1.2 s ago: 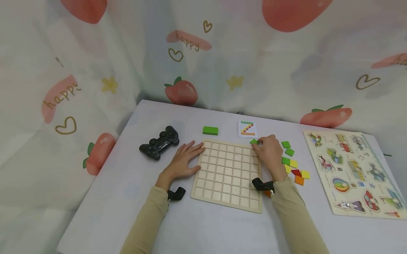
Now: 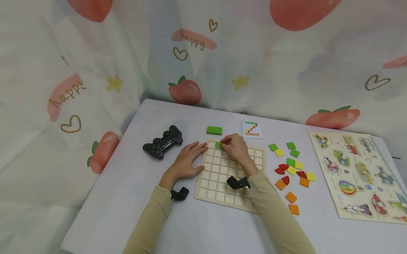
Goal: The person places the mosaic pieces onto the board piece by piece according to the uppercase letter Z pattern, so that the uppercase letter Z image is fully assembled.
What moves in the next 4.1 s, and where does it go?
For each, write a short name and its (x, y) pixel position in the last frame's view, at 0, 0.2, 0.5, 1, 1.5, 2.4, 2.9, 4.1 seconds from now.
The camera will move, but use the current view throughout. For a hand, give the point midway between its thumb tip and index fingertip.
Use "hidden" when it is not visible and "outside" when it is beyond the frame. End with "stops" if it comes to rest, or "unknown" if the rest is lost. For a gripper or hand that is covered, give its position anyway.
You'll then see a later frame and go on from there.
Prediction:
green square tile: (273, 147) (273, 147) (273, 147) (272, 146) (271, 145) (227, 147) stops
green square tile: (291, 145) (291, 145) (291, 145) (291, 145) (291, 145) (291, 145) (291, 145) (237, 146)
right hand: (227, 144) (226, 144) (233, 139) (279, 143) (279, 145) (235, 146) (272, 140) (246, 144)

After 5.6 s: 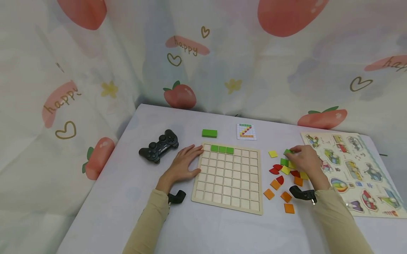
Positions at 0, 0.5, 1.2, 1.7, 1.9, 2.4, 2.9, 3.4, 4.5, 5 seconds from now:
green square tile: (288, 152) (249, 148) (238, 152) stops
green square tile: (284, 162) (284, 162) (284, 162) (284, 162) (285, 162) (257, 151) (245, 153) stops
yellow square tile: (273, 154) (273, 154) (273, 154) (273, 154) (273, 154) hidden hidden hidden (250, 155) (237, 159)
right hand: (294, 153) (259, 147) (253, 149) (289, 161) (290, 163) (267, 151) (253, 152) (273, 149) (258, 157) (246, 161)

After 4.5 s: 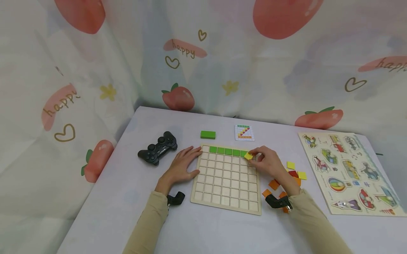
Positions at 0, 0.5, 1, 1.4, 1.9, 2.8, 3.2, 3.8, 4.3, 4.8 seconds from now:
yellow square tile: (248, 156) (236, 160) stops
yellow square tile: (291, 165) (291, 165) (291, 164) (292, 164) (288, 159) (227, 166) stops
yellow square tile: (284, 171) (284, 171) (284, 171) (284, 171) (284, 171) (284, 171) (283, 170) (283, 169) (234, 168) (218, 172)
right hand: (256, 157) (244, 162) (283, 160) (295, 164) (292, 161) (234, 168) (262, 162) (291, 171) (243, 171) (228, 175)

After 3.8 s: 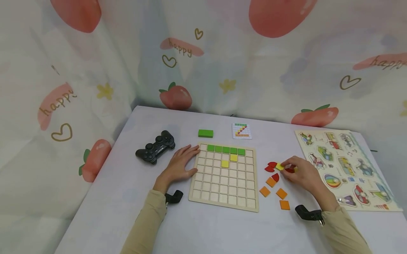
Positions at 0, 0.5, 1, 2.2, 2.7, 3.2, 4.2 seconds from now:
yellow square tile: (280, 167) (231, 166) (216, 170) stops
yellow square tile: (298, 172) (298, 172) (298, 172) (297, 169) (243, 167) (209, 177) (207, 177)
right hand: (287, 169) (241, 169) (226, 173) (303, 171) (252, 171) (218, 180) (277, 170)

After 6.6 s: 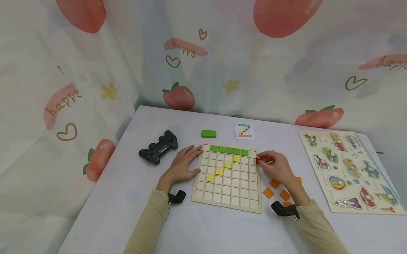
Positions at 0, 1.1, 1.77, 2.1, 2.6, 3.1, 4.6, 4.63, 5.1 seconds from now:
red quarter-circle tile: (259, 160) (243, 159) stops
red quarter-circle tile: (276, 165) (276, 165) (276, 165) (272, 164) (256, 160) (236, 165) stops
right hand: (266, 159) (250, 158) (284, 167) (281, 165) (262, 158) (245, 163) (277, 170) (277, 170) (274, 164)

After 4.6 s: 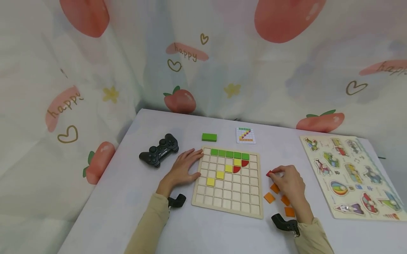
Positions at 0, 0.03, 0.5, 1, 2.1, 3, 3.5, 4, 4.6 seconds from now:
red quarter-circle tile: (270, 174) (270, 174) (270, 168) (231, 173) (228, 176) stops
red quarter-circle tile: (280, 183) (280, 183) (280, 183) (280, 183) hidden (277, 175) (226, 180) (218, 183) (218, 183)
right hand: (278, 174) (278, 174) (275, 168) (240, 171) (272, 172) (282, 173) (236, 178) (227, 182) (261, 174)

